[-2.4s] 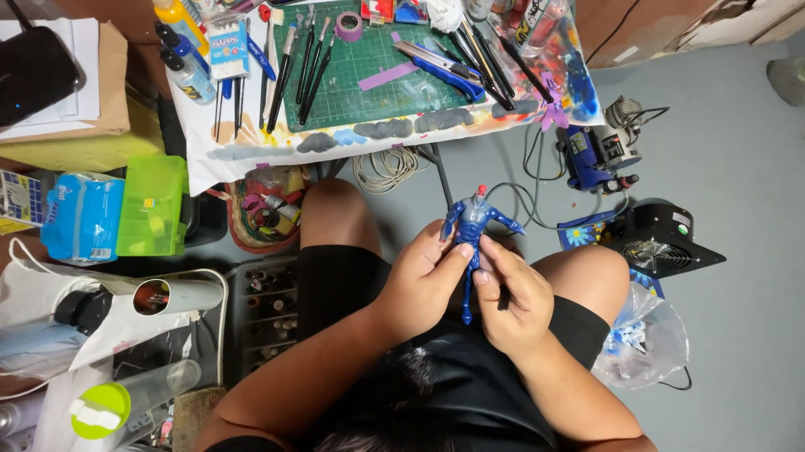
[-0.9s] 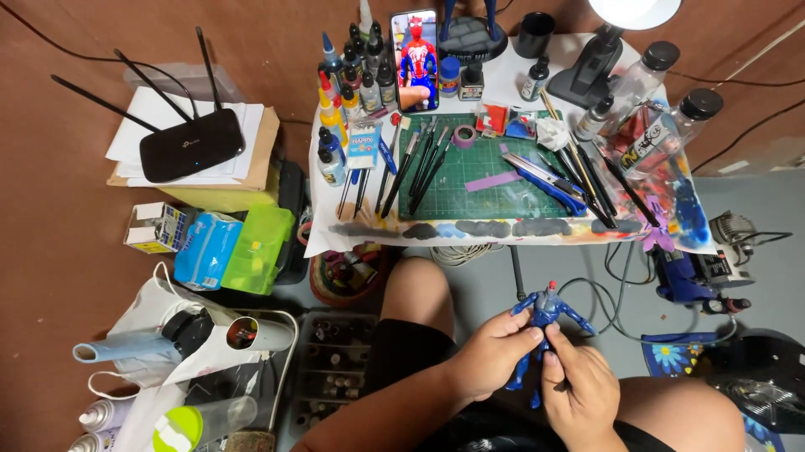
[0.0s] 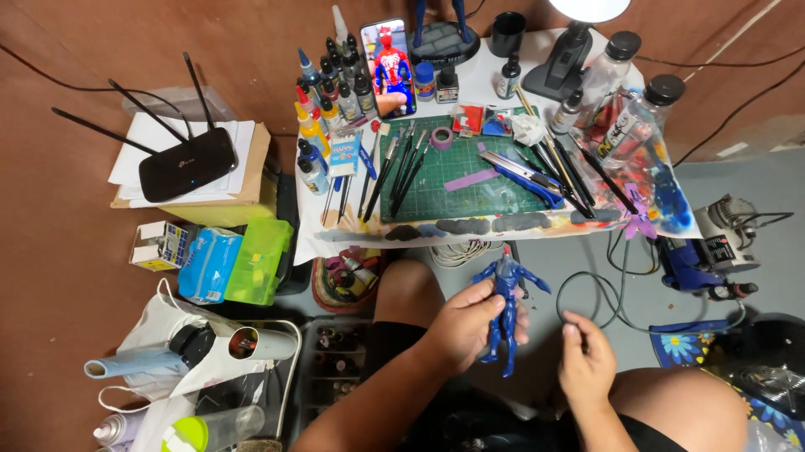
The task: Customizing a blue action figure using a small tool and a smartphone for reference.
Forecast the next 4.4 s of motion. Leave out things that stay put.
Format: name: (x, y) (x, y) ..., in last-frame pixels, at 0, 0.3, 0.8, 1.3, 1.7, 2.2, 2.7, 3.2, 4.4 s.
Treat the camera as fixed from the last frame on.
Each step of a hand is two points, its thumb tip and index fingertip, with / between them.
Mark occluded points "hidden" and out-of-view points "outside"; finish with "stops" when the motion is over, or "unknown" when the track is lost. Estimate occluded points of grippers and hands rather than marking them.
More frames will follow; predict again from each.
blue action figure: (504, 299) (509, 296) (527, 300) (529, 303) (529, 308) (522, 304) (513, 292) (517, 307) (524, 311)
black tweezers: (581, 338) (583, 329) (581, 328) (576, 327) (571, 323) (568, 323) stops
left hand: (504, 300)/(520, 295) (507, 295)/(523, 294) (525, 304)/(545, 302) (526, 307)/(545, 307) (525, 308)/(548, 306) (518, 303)/(533, 300) (511, 297)/(519, 282) (515, 306)/(533, 309) (519, 310)/(541, 316)
right hand: (571, 328)/(568, 315) (575, 318)/(565, 310) (567, 315)/(558, 308) (560, 313)/(553, 308) (560, 314)/(551, 308) (555, 313)/(548, 310) (555, 311)/(547, 305) (552, 312)/(544, 308) (550, 314)/(543, 311)

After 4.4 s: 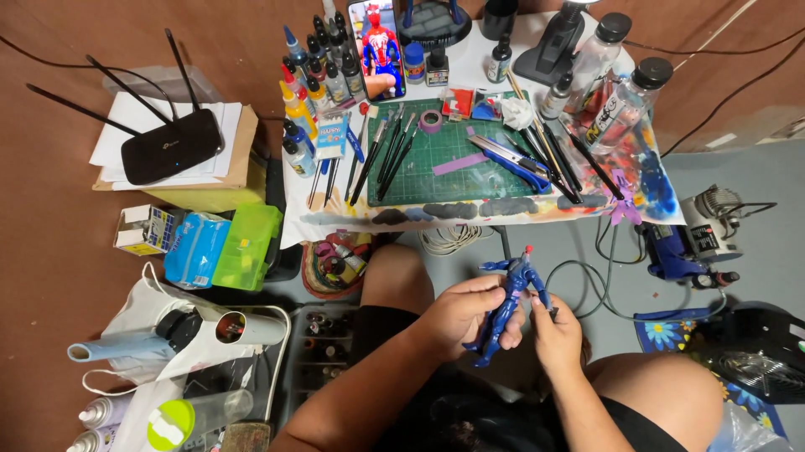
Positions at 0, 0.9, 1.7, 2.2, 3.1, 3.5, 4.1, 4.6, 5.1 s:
blue action figure: (511, 296) (508, 297) (506, 299) (511, 300) (476, 134) (484, 142) stops
black tweezers: (551, 311) (549, 311) (547, 312) (531, 313) (510, 315) (509, 311) (516, 320) stops
left hand: (505, 293)/(526, 299) (502, 295)/(523, 297) (501, 297)/(520, 301) (509, 295)/(528, 296) (476, 143)/(482, 134) (486, 154)/(490, 136) (490, 150)/(490, 146) stops
right hand: (537, 299)/(530, 297) (534, 296)/(525, 299) (531, 295)/(523, 300) (534, 301)/(529, 296) (496, 311)/(500, 321) (496, 306)/(504, 321) (502, 317)/(503, 317) stops

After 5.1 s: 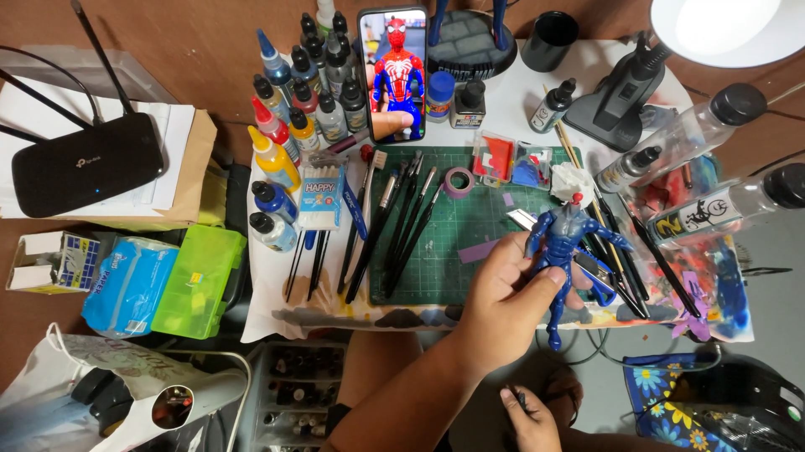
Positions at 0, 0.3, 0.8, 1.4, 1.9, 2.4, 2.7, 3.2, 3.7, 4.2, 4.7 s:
blue action figure: (557, 255) (557, 254) (558, 256) (571, 290) (565, 291) (561, 289) (563, 286) (582, 328) outside outside outside
black tweezers: (521, 399) (520, 400) (516, 398) (517, 399) (516, 399) (516, 400) (516, 400) (531, 393) outside outside outside
left hand: (560, 274)/(564, 263) (560, 273)/(563, 262) (560, 276)/(565, 260) (559, 292)/(591, 290) (552, 293)/(592, 299) (548, 289)/(589, 294) (547, 286)/(589, 292) (575, 325)/(592, 336) outside outside outside
right hand: (505, 393)/(504, 391) (504, 393)/(501, 395) (503, 394)/(500, 399) (501, 393)/(502, 403) (501, 392)/(502, 403) (501, 393)/(500, 403) (501, 393)/(503, 407) (516, 387)/(512, 382) outside outside outside

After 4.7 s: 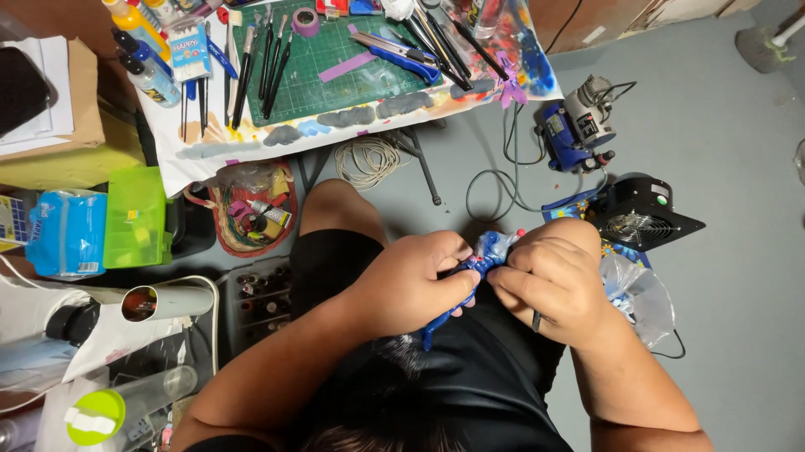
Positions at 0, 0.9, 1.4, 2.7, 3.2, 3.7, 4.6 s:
black tweezers: (535, 314) (530, 319) (531, 317) (554, 281) stops
left hand: (475, 274)/(474, 262) (474, 279)/(477, 270) (472, 279)/(477, 275) (466, 280)/(472, 281) (467, 280)/(470, 282) (468, 281)/(474, 285) (471, 285)/(477, 289)
right hand: (492, 279)/(495, 278) (491, 283)/(499, 282) (492, 281)/(494, 278) (547, 286)/(540, 273) stops

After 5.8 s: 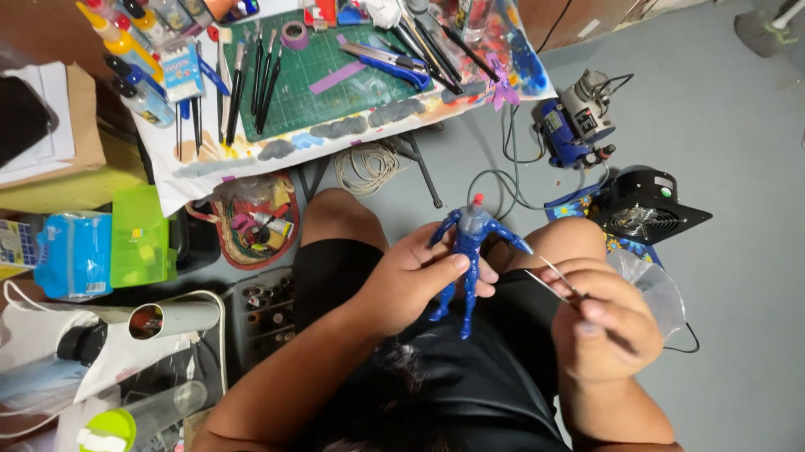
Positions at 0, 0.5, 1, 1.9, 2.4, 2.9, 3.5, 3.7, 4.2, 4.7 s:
black tweezers: (572, 298) (516, 301) (510, 296) (508, 289) (507, 293) (506, 291) (506, 294) (506, 293) (506, 293) (560, 328)
right hand: (585, 323)/(586, 308) (509, 304)/(510, 301) (503, 299)/(503, 294) (499, 298)/(501, 289) (500, 302)/(500, 292) (496, 300)/(497, 291) (498, 302)/(498, 293) (496, 300)/(498, 291) (499, 299)/(500, 292) (550, 359)/(528, 312)

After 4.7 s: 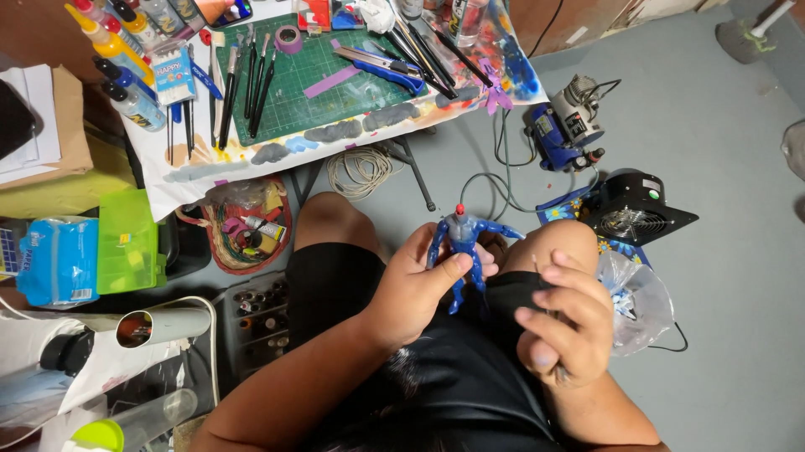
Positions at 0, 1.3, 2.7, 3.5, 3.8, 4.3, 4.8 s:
blue action figure: (462, 254) (480, 260) (482, 265) (483, 264) (472, 255) (461, 250) (463, 251)
black tweezers: (557, 329) (508, 292) (509, 294) (513, 295) (537, 295) (576, 295) (554, 287)
left hand: (470, 257)/(470, 247) (481, 262)/(475, 258) (483, 266)/(481, 261) (486, 262)/(485, 260) (479, 259)/(482, 250) (459, 249)/(478, 238) (464, 251)/(479, 238)
right hand: (548, 360)/(525, 314) (488, 263)/(494, 263) (492, 269)/(497, 268) (498, 264)/(499, 269) (558, 310)/(534, 296) (624, 268)/(587, 266) (603, 265)/(559, 263)

